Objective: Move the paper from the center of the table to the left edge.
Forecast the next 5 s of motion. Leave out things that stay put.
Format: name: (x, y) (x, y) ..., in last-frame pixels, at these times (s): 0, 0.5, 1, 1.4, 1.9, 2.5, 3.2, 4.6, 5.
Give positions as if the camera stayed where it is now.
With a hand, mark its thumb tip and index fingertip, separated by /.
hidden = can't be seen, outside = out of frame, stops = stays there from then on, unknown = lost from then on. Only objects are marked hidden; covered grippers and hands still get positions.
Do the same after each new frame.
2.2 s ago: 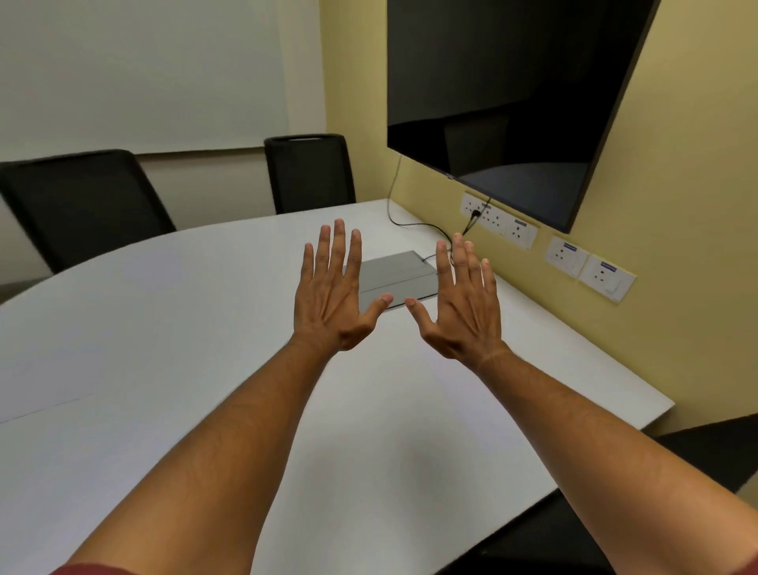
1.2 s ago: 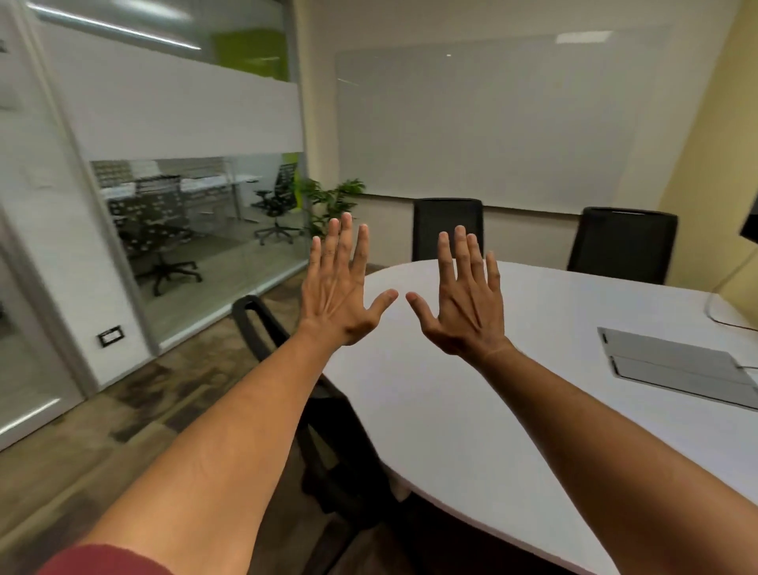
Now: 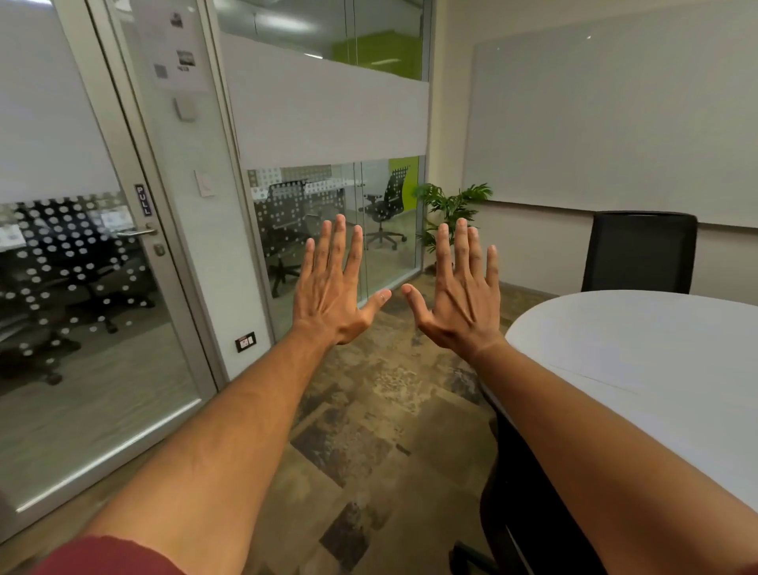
white sheet of paper: hidden hidden hidden hidden (573, 359) (573, 359) (573, 359) (584, 363) (591, 364)
left hand: (388, 287)/(351, 223) (394, 234)/(373, 192) (412, 208)/(403, 173) (454, 206)/(450, 175) (514, 203)/(517, 175) (569, 215)/(586, 189) (611, 280)/(642, 262) (600, 344)/(611, 344) (600, 342)/(601, 345)
right hand: (407, 282)/(447, 227) (406, 235)/(435, 200) (418, 211)/(445, 186) (460, 207)/(487, 185) (514, 205)/(545, 186) (569, 216)/(600, 200) (616, 283)/(652, 277) (586, 361)/(597, 375) (593, 366)/(604, 384)

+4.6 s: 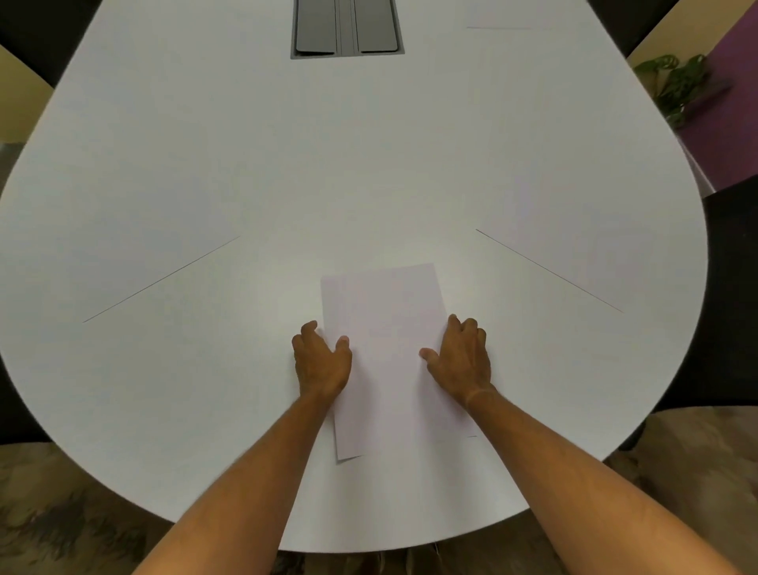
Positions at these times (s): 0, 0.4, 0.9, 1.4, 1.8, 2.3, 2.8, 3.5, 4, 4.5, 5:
white sheet of paper: (392, 356) (389, 345) (389, 353) (366, 306) (260, 315) outside hidden outside outside outside outside
left hand: (344, 337)/(314, 324) (331, 339)/(333, 338) (332, 336)/(324, 334) (289, 308)/(284, 307) (140, 334)/(136, 335) outside unknown
right hand: (424, 347)/(452, 324) (435, 333)/(457, 313) (445, 325)/(449, 318) (436, 281)/(435, 280) (344, 258)/(339, 252) outside unknown

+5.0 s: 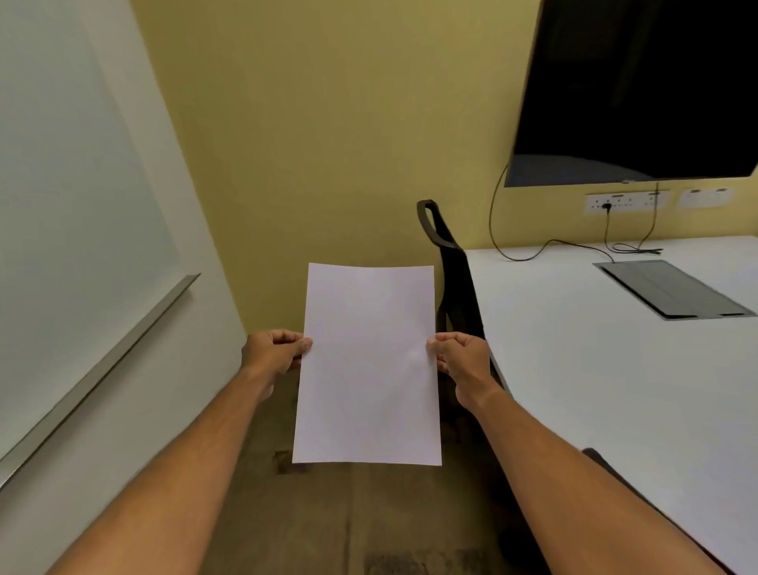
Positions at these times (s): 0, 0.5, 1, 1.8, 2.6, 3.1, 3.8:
white sheet of paper: (370, 360) (457, 283) (523, 262) (551, 262) (531, 289) stops
left hand: (310, 344)/(305, 341) (421, 257)/(418, 257) (497, 233)/(491, 233) (537, 239)/(534, 239) (527, 271)/(524, 270) (530, 276)/(528, 275) (528, 280)/(528, 278)
right hand: (431, 345)/(429, 344) (509, 289)/(509, 284) (571, 270)/(575, 267) (590, 272)/(594, 269) (554, 301)/(556, 302) (554, 304)/(552, 303) (552, 306)/(549, 307)

